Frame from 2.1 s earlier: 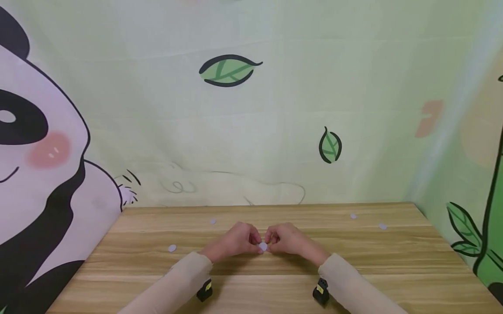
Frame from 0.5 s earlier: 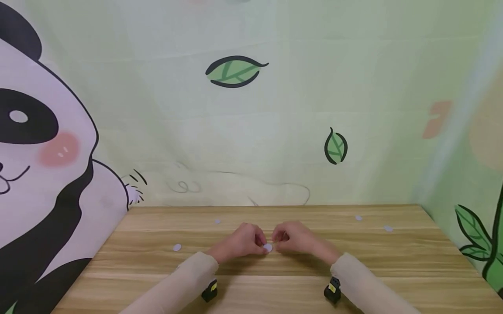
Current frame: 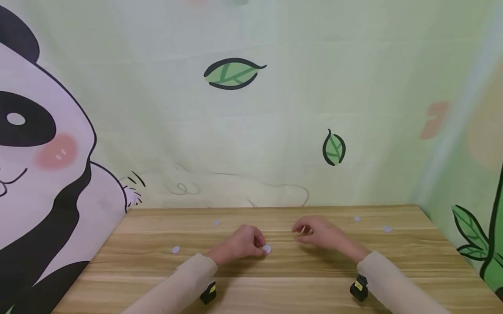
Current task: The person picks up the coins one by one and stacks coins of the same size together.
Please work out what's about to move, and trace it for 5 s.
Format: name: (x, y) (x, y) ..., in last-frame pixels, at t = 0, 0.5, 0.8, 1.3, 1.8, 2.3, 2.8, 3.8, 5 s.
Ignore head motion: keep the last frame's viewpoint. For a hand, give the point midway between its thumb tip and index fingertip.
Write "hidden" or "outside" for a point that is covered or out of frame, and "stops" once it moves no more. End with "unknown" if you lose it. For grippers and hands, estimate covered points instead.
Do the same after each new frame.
right hand: (288, 229) (301, 226) (306, 224) (317, 220) (331, 218) (353, 219) (364, 217) (373, 219) (374, 222)

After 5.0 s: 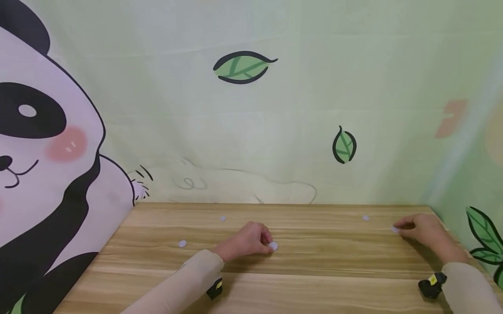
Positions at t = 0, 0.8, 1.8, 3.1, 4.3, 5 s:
medium silver coin: (396, 230) (393, 229) (391, 228) (387, 222) (372, 222) (366, 223)
right hand: (382, 222) (379, 221) (378, 223) (373, 218) (360, 218) (354, 219)

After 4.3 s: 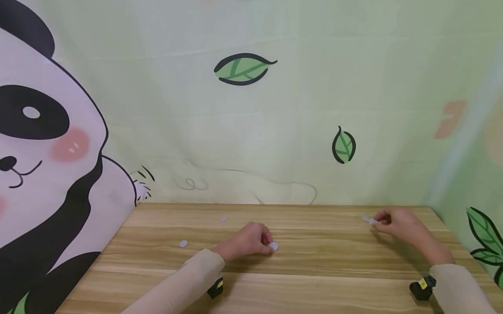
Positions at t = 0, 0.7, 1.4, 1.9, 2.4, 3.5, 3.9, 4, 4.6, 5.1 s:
medium silver coin: (373, 222) (366, 223) (357, 224) (349, 225) (340, 228) (321, 238) (311, 241) (309, 243) (295, 245) (293, 245)
right hand: (361, 218) (354, 219) (345, 220) (339, 222) (331, 223) (314, 232) (305, 235) (303, 236) (291, 239) (290, 239)

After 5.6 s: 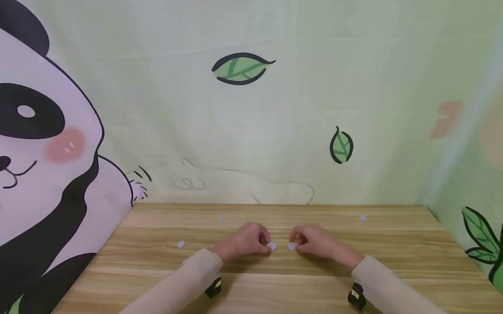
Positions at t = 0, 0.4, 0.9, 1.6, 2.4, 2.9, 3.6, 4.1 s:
left hand: (266, 240) (266, 241) (266, 240) (247, 223) (204, 217) (192, 224) (181, 236) (184, 238)

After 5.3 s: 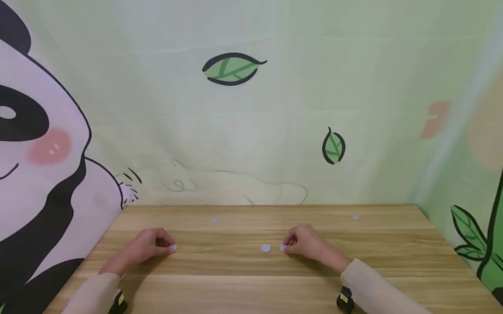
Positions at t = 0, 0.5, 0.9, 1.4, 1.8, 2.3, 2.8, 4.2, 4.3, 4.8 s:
medium silver coin: (173, 248) (173, 247) (177, 246) (181, 245) (184, 242) (188, 242) (197, 241) (221, 240) (223, 241) (229, 245)
left hand: (178, 240) (179, 240) (182, 239) (186, 238) (188, 237) (191, 236) (199, 235) (223, 234) (224, 235) (229, 239)

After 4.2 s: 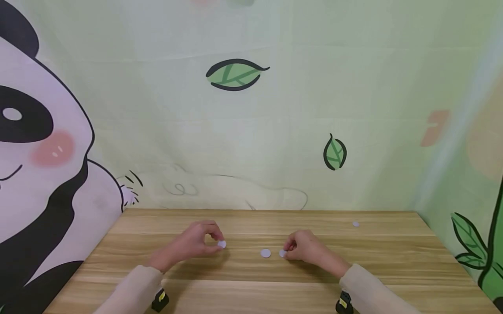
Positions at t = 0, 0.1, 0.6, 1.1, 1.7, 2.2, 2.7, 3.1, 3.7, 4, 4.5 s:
medium silver coin: (222, 244) (223, 245) (229, 249) (236, 248) (249, 250) (259, 253) (264, 253) (269, 251) (278, 250) (280, 251) (283, 252)
left hand: (223, 238) (224, 239) (230, 243) (235, 242) (247, 243) (255, 246) (260, 246) (266, 245) (273, 244) (274, 244) (278, 245)

